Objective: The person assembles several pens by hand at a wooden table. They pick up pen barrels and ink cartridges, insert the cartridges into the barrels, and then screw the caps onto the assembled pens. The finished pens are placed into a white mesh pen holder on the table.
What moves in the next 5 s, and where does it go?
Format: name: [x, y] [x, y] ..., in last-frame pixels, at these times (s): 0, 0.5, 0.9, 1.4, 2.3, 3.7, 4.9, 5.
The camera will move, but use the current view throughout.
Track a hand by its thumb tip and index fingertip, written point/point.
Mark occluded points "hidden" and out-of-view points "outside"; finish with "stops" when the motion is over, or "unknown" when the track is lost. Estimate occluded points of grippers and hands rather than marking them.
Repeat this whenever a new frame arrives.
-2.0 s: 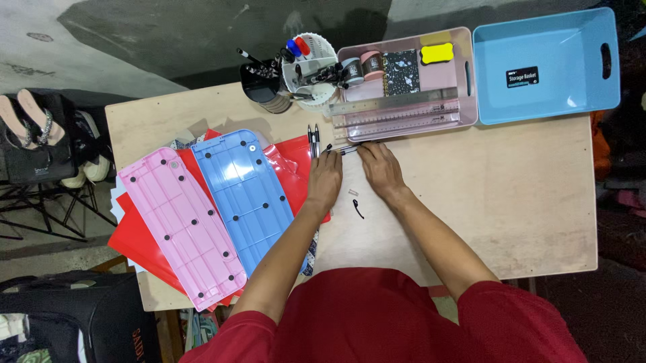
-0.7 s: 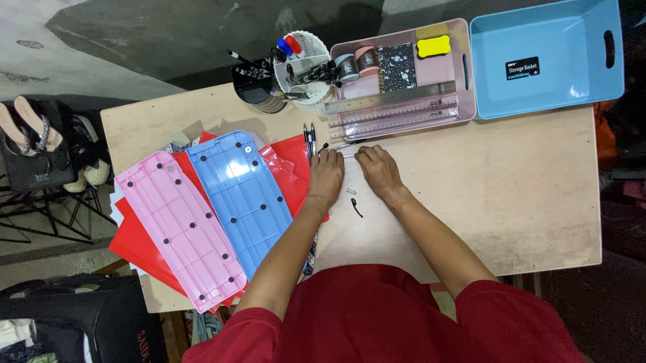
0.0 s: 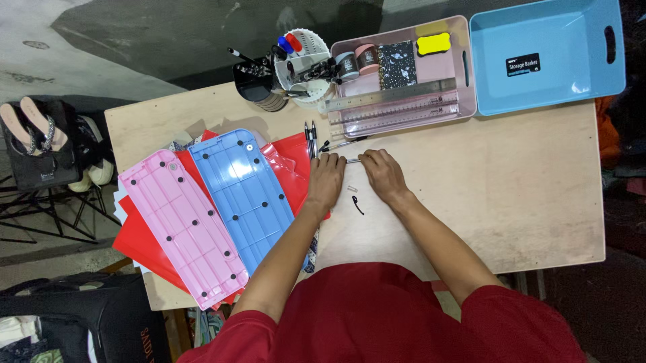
clear pen with black grip: [351, 161] [362, 192] [371, 195] [386, 222] [378, 230] [351, 216] [322, 236] [321, 238]
left hand: [338, 170]/[342, 159] [350, 200]/[349, 191] [360, 218]/[359, 210] [372, 245]/[373, 237] [357, 241]/[360, 235] [344, 202]/[347, 197] [322, 242]/[318, 233] [323, 244]/[318, 235]
right hand: [365, 163]/[361, 155] [373, 194]/[370, 184] [391, 207]/[403, 183] [387, 224]/[394, 196] [408, 221]/[401, 214] [360, 250]/[361, 243] [378, 239]/[380, 228] [379, 236]/[381, 226]

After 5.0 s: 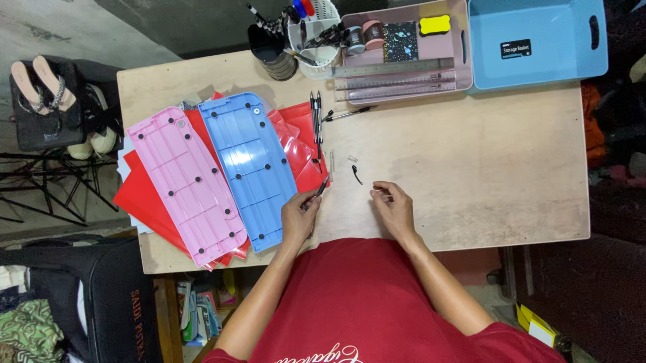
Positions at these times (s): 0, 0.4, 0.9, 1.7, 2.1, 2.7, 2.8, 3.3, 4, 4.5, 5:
clear pen with black grip: [317, 194] [316, 196] [308, 189] [310, 192] [323, 189] [348, 193] [348, 194] [349, 192] [346, 190] [339, 188] [341, 187]
small clear pen tip cone: [352, 158] [352, 158] [352, 158] [353, 147] [353, 140] [363, 135] [362, 137] [358, 144] [350, 159] stops
left hand: [318, 199]/[314, 192] [317, 196]/[317, 192] [308, 190]/[311, 189] [311, 191]/[313, 189] [321, 183]/[327, 182] [347, 186]/[355, 184] [347, 188]/[356, 186] [346, 187]/[356, 184] [341, 184]/[352, 182] [340, 187]/[343, 181] [341, 184]/[344, 181]
right hand: [373, 192]/[375, 184] [365, 186]/[365, 178] [357, 167]/[359, 163] [347, 156]/[349, 155] [355, 144]/[355, 141] [368, 136]/[365, 127] [368, 137]/[370, 128] [364, 141]/[359, 135] [356, 155]/[351, 149] [351, 164]/[348, 152] [350, 168]/[348, 151]

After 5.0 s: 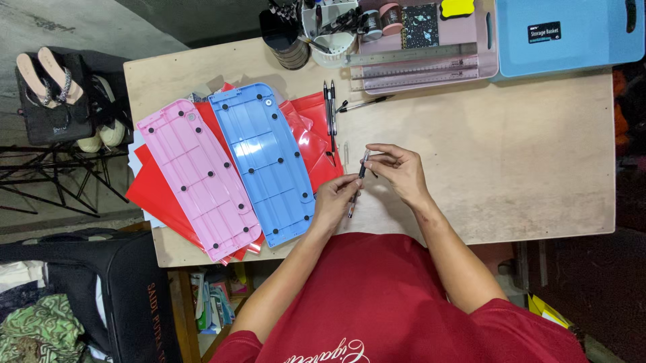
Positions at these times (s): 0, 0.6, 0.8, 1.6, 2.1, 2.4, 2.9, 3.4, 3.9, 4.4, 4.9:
clear pen with black grip: [358, 185] [368, 180] [367, 181] [344, 187] [337, 188] [337, 188] [323, 192] [309, 186] [305, 172] [304, 164] [304, 166]
small clear pen tip cone: [365, 157] [372, 150] [372, 152] [367, 176] [361, 186] [358, 187] [342, 183] [323, 169] [318, 155] [317, 148] [317, 149]
left hand: [359, 181]/[361, 178] [363, 193]/[367, 188] [364, 194]/[368, 188] [334, 196]/[334, 189] [327, 196]/[327, 183] [335, 198]/[335, 183] [321, 198]/[323, 187] [309, 192]/[309, 183] [305, 176]/[305, 168] [304, 168]/[304, 160] [304, 170]/[305, 161]
right hand: [369, 165]/[368, 147] [375, 165]/[374, 141] [373, 164]/[373, 142] [374, 178]/[371, 172] [369, 187]/[366, 182] [364, 187]/[362, 183] [348, 183]/[345, 178] [343, 141]/[343, 131] [338, 106]/[341, 97] [336, 99]/[340, 94] [339, 98]/[345, 93]

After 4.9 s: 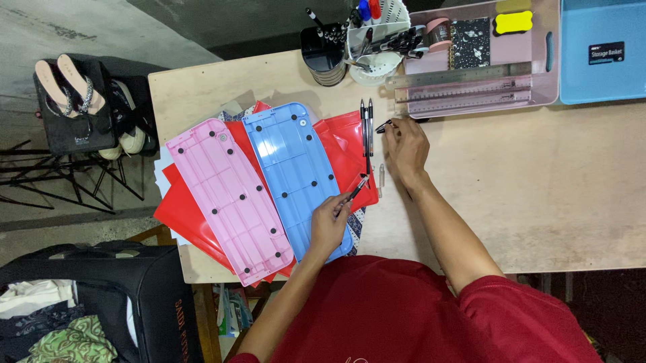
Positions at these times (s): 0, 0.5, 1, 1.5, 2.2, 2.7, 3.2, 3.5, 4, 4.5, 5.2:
clear pen with black grip: [348, 199] [358, 204] [382, 224] [406, 240] [444, 249] [450, 229] [445, 225] [445, 225] [442, 222] [432, 208] [414, 199]
small clear pen tip cone: [362, 182] [373, 189] [401, 211] [428, 228] hidden hidden hidden hidden hidden hidden hidden
pen cap with black clip: [384, 126] [390, 168] [404, 194] [431, 209] [443, 203] [445, 187] [440, 186] [439, 187] [441, 184] [447, 188] [433, 188]
left hand: [349, 204]/[349, 194] [358, 210]/[358, 201] [382, 229]/[383, 219] [406, 246]/[409, 233] [440, 244]/[445, 236] [438, 250]/[444, 239] [433, 246]/[439, 236] [432, 246]/[439, 235] [430, 243]/[435, 232] [404, 214]/[407, 209] [384, 197]/[391, 196]
right hand: [388, 127]/[393, 121] [401, 171]/[402, 162] [421, 212]/[419, 199] [437, 231]/[435, 219] [467, 229]/[464, 211] [473, 212]/[473, 195] [458, 216]/[463, 194] [459, 215]/[464, 196] [458, 210]/[465, 192] [470, 206]/[475, 196] [460, 212]/[460, 197]

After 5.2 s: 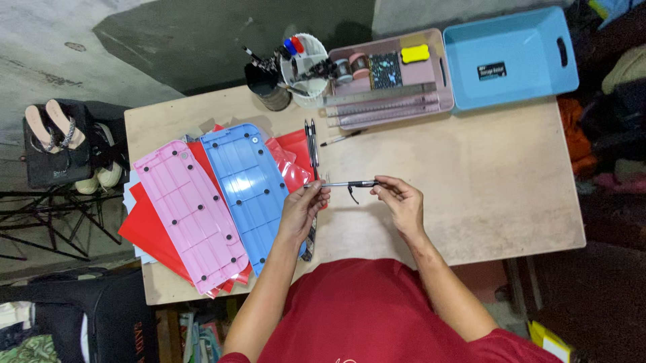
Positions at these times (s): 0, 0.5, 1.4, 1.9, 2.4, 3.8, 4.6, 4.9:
clear pen with black grip: [341, 185] [340, 169] [314, 124] [308, 56] [307, 64] [314, 66] stops
pen cap with black clip: [368, 184] [362, 165] [324, 112] [312, 43] [311, 51] hidden hidden hidden
left hand: [315, 185]/[323, 185] [300, 171]/[307, 167] [285, 140]/[294, 140] [286, 175]/[296, 172] [282, 175]/[292, 173] [286, 196]/[296, 194] [308, 216]/[316, 214] [309, 211]/[309, 207]
right hand: [377, 189]/[376, 177] [370, 168]/[369, 159] [326, 118]/[326, 105] [319, 47]/[320, 33] [315, 56]/[317, 47] [342, 194]/[346, 175] [364, 221]/[369, 203] [365, 215]/[370, 197]

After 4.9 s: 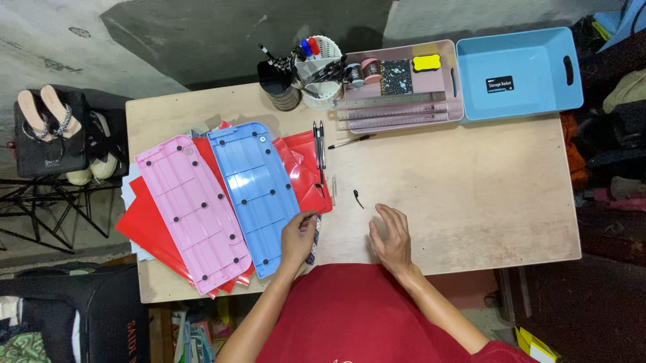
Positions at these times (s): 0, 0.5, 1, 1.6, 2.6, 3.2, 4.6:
clear pen with black grip: [349, 142] [349, 142] [349, 142] [345, 139] [356, 176] [334, 213] [321, 226]
left hand: [314, 218]/[313, 213] [323, 195]/[323, 190] [329, 158]/[331, 145] [332, 149]/[334, 143] [340, 184]/[347, 169] [324, 223]/[324, 208] [322, 235]/[321, 226]
right hand: [371, 224]/[377, 207] [369, 198]/[373, 181] [360, 174]/[363, 156] [363, 178]/[369, 162] [369, 180]/[368, 171] [347, 219]/[345, 209] [356, 218]/[360, 201]

